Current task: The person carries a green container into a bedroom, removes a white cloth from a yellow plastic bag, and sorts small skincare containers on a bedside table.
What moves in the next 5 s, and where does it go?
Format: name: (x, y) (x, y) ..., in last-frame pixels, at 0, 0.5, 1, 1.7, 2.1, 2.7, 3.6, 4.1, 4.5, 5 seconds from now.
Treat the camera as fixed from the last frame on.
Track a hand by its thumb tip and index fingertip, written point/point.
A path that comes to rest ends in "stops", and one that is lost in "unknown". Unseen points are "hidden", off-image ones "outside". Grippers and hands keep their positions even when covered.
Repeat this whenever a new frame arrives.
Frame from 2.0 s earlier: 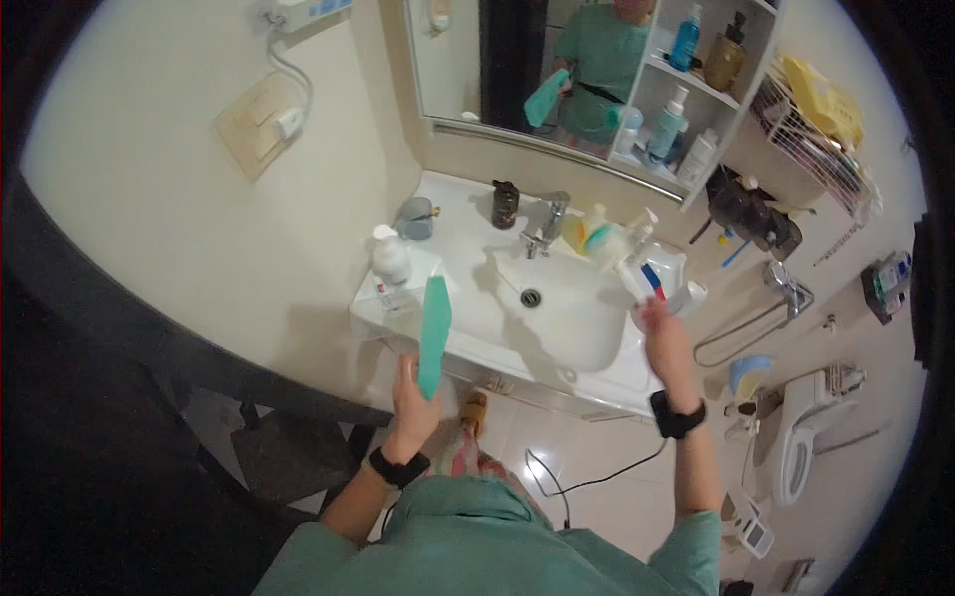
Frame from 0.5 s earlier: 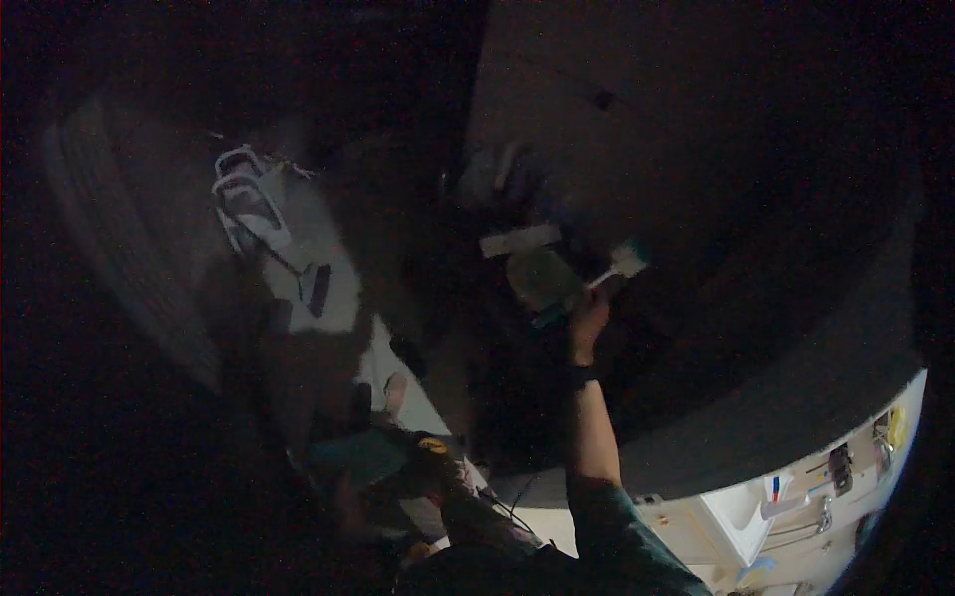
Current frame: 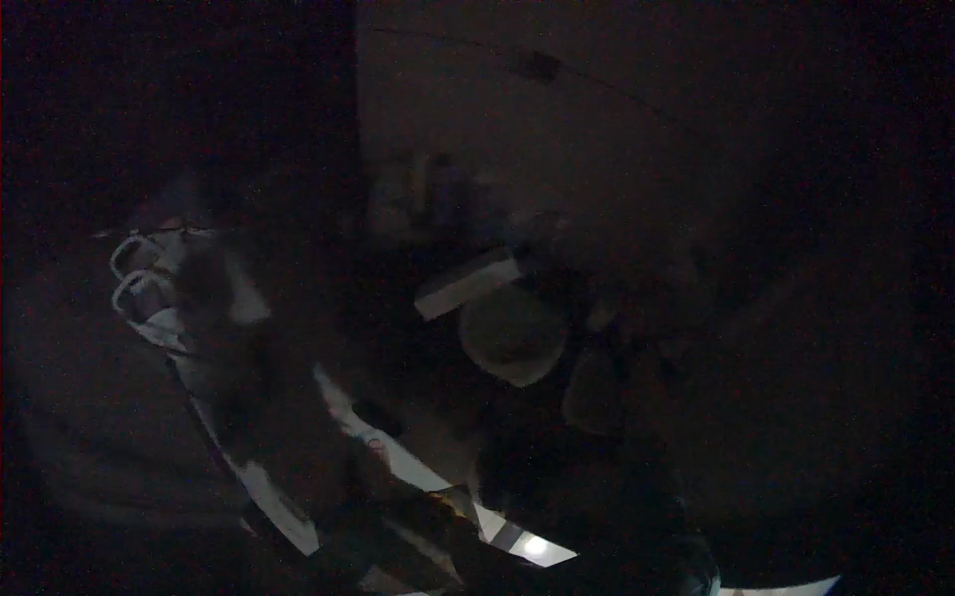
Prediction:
green plastic container with clear lid: hidden hidden hidden (410, 454) (677, 454) (642, 382) (628, 375) (646, 368) (673, 357) (707, 322)
bunch of small white toothbrush heads: (751, 498) (751, 498) (751, 498) (751, 498) (751, 498) (653, 336) (683, 335) stops
left hand: (326, 514)/(313, 506) (328, 470)/(314, 464) (331, 473)/(314, 467) (342, 439)/(360, 409) (664, 477)/(662, 459) (638, 385)/(637, 377) (635, 386)/(628, 376) (649, 375)/(640, 360) (676, 368)/(669, 355) (711, 328)/(703, 321)
right hand: (612, 206)/(623, 204) (606, 180)/(621, 178) (581, 184)/(593, 175) (447, 459)/(443, 427) (708, 461)/(697, 439) (663, 335)/(659, 325) (689, 328)/(684, 327) (699, 316)/(696, 313) stops

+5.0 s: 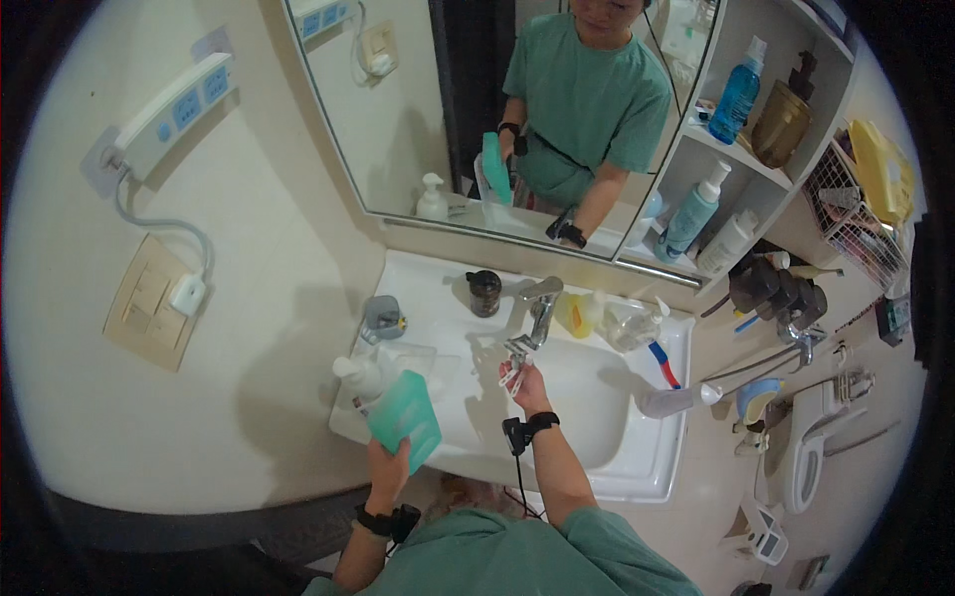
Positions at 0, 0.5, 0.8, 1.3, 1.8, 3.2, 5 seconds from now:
green plastic container with clear lid: (404, 420) (393, 419) (394, 425) (408, 421) (408, 419) (408, 419) (426, 413)
bunch of small white toothbrush heads: (513, 377) (519, 380) (518, 382) (517, 386) (518, 396) (517, 377) (508, 396)
left hand: (406, 431)/(402, 417) (399, 429)/(397, 423) (394, 432)/(389, 421) (409, 430)/(408, 420) (412, 428)/(416, 418) (417, 427)/(415, 411) (423, 414)/(419, 400)
right hand: (525, 350)/(516, 349) (518, 377)/(524, 378) (504, 387)/(506, 390) (517, 369)/(509, 365) (520, 369)/(510, 369) (531, 351)/(521, 347) (512, 368)/(500, 373)

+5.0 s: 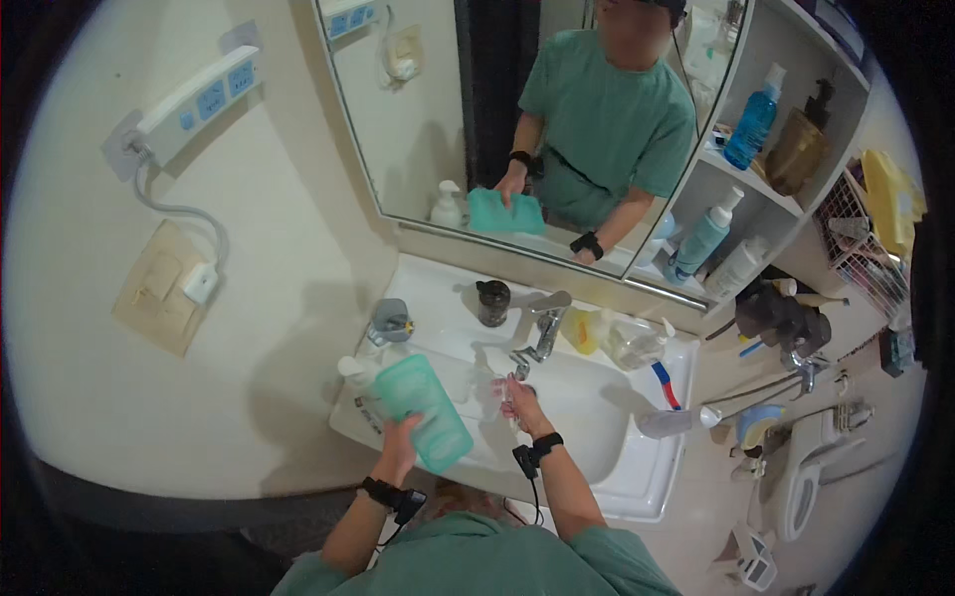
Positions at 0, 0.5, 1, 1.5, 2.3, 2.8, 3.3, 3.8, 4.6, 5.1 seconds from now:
green plastic container with clear lid: (422, 413) (439, 403) (452, 410) (474, 400) (512, 400) (465, 372) (464, 408) (448, 397) (465, 423) (417, 539)
bunch of small white toothbrush heads: (507, 401) (530, 395) (574, 406) (578, 409) (609, 433) (603, 433) (533, 424) (559, 418) (616, 404) (398, 547)
chrome faucet lever: (551, 302) (551, 302) (551, 302) (551, 302) (551, 302) (551, 302) (551, 302) (558, 305) (563, 332) (563, 332)
left hand: (419, 413)/(416, 399) (435, 402)/(440, 392) (448, 406)/(450, 397) (474, 397)/(475, 388) (509, 398)/(510, 389) (456, 387)/(452, 374) (456, 402)/(462, 395) (445, 401)/(443, 395) (454, 425)/(458, 415) (420, 535)/(414, 531)
right hand: (512, 373)/(501, 378) (535, 377)/(531, 381) (568, 393)/(564, 398) (574, 395)/(571, 400) (604, 422)/(604, 423) (593, 424)/(593, 426) (526, 415)/(524, 416) (549, 331)/(547, 303) (608, 390)/(606, 385) (566, 448)/(566, 439)

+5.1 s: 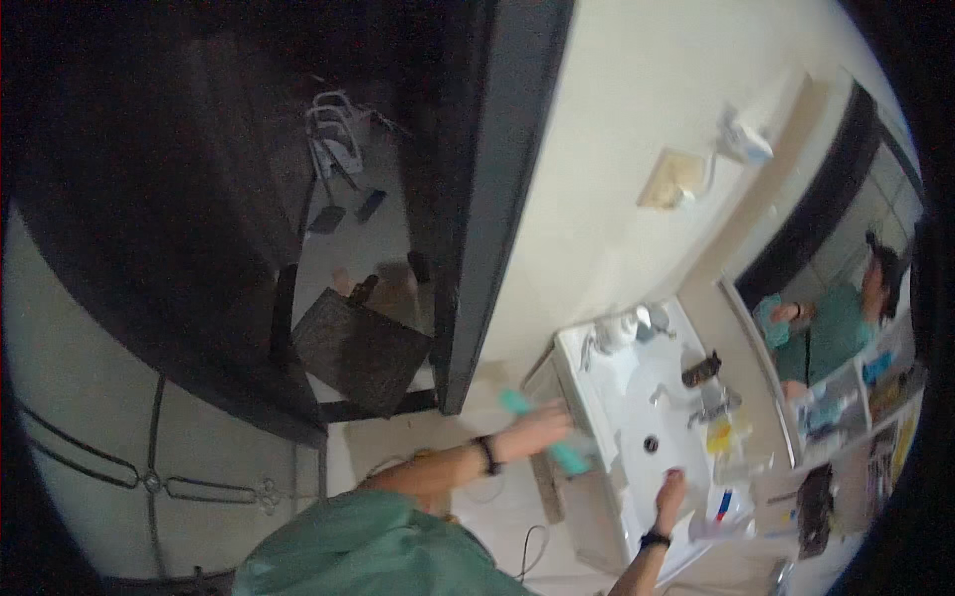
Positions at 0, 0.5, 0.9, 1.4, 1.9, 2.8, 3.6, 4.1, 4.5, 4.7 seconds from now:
green plastic container with clear lid: (543, 432) (254, 281) hidden hidden hidden hidden hidden hidden (649, 69) (664, 70)
bunch of small white toothbrush heads: (564, 414) (354, 334) (371, 175) (365, 100) hidden hidden hidden hidden hidden (648, 88)
dark door with black handle: hidden hidden hidden hidden hidden hidden (629, 19) (597, 48) (647, 60) (670, 75)
left hand: (550, 431)/(548, 425) (249, 282)/(250, 277) unknown
right hand: (667, 463)/(669, 458) (345, 333)/(341, 326) (363, 178)/(362, 176) (355, 96)/(354, 97) (383, 59)/(384, 61) (515, 29)/(518, 32) (617, 18)/(622, 21) (606, 26)/(610, 27) (634, 46)/(637, 46) (651, 85)/(656, 93)

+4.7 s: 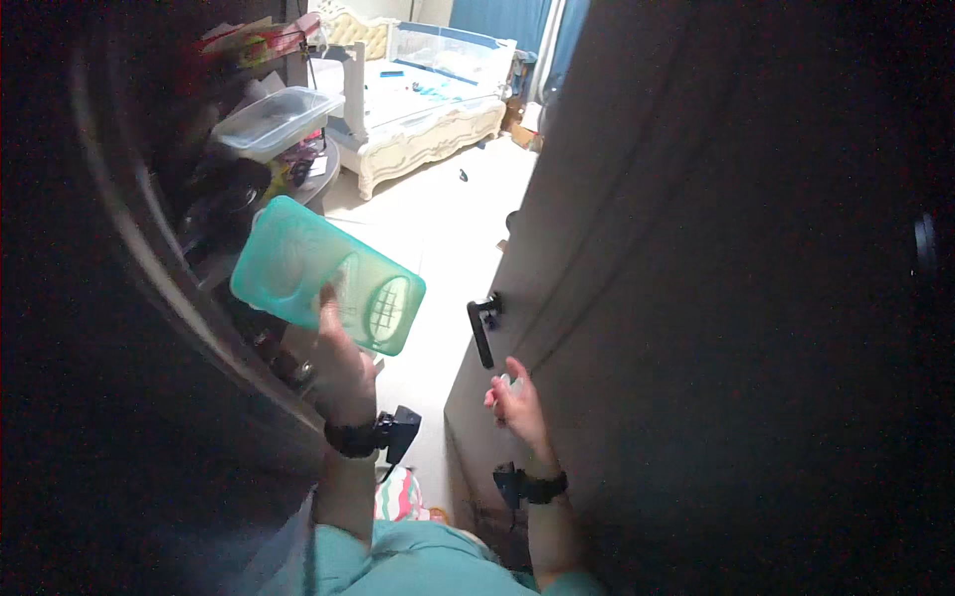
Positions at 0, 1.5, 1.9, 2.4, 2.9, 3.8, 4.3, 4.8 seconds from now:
green plastic container with clear lid: (328, 277) (592, 177) (572, 166) (528, 147) (496, 122) (546, 110) (600, 125) (638, 142)
bunch of small white toothbrush heads: (503, 386) hidden (560, 323) (570, 234) (531, 149) (598, 116) (619, 152) (636, 186)
dark door with black handle: (642, 298) (618, 322) (588, 288) hidden hidden hidden hidden hidden
left hand: (328, 280)/(322, 265) (590, 177)/(593, 176) (570, 165)/(573, 166) (526, 147)/(526, 147) (494, 121)/(493, 121) (545, 107)/(546, 111) (600, 123)/(602, 127) (638, 140)/(640, 145)
right hand: (495, 372)/(507, 353) (577, 352)/(588, 374) (569, 321)/(579, 327) (568, 229)/(569, 230) (535, 143)/(533, 146) (603, 112)/(604, 112) (639, 154)/(641, 156) (636, 184)/(636, 187)

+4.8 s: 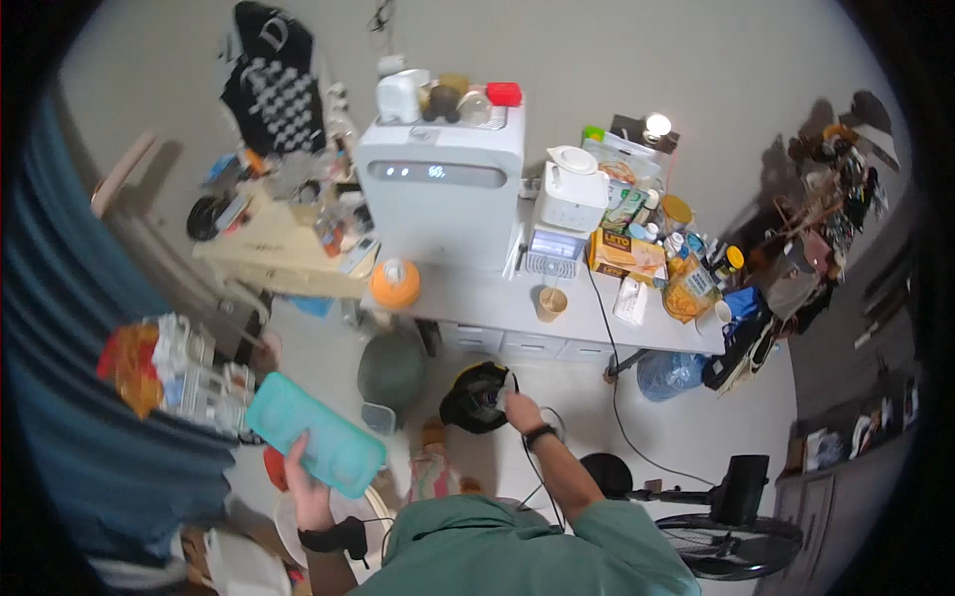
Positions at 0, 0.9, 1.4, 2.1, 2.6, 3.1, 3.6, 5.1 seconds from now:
green plastic container with clear lid: (316, 434) (441, 338) (515, 323) (537, 321) (547, 322) (553, 299) stops
bunch of small white toothbrush heads: (507, 393) (554, 323) (668, 329) (677, 345) (618, 303) (513, 260) (438, 267) (392, 317)
small brown cup: (551, 304) (547, 303) (661, 315) (669, 320) (671, 314) (671, 314) (671, 314) hidden
left hand: (309, 437)/(306, 418) (438, 330)/(437, 328) (511, 320)/(511, 316) (540, 310)/(513, 332) (540, 314)/(536, 327) (495, 280)/(509, 285) (423, 266)/(426, 268) (392, 307)/(403, 306)
right hand: (502, 397)/(506, 392) (537, 317)/(562, 308) (645, 319)/(667, 318) (660, 332)/(689, 336) (612, 292)/(609, 296) (508, 245)/(505, 255) (447, 250)/(449, 253) (467, 180)/(465, 173)

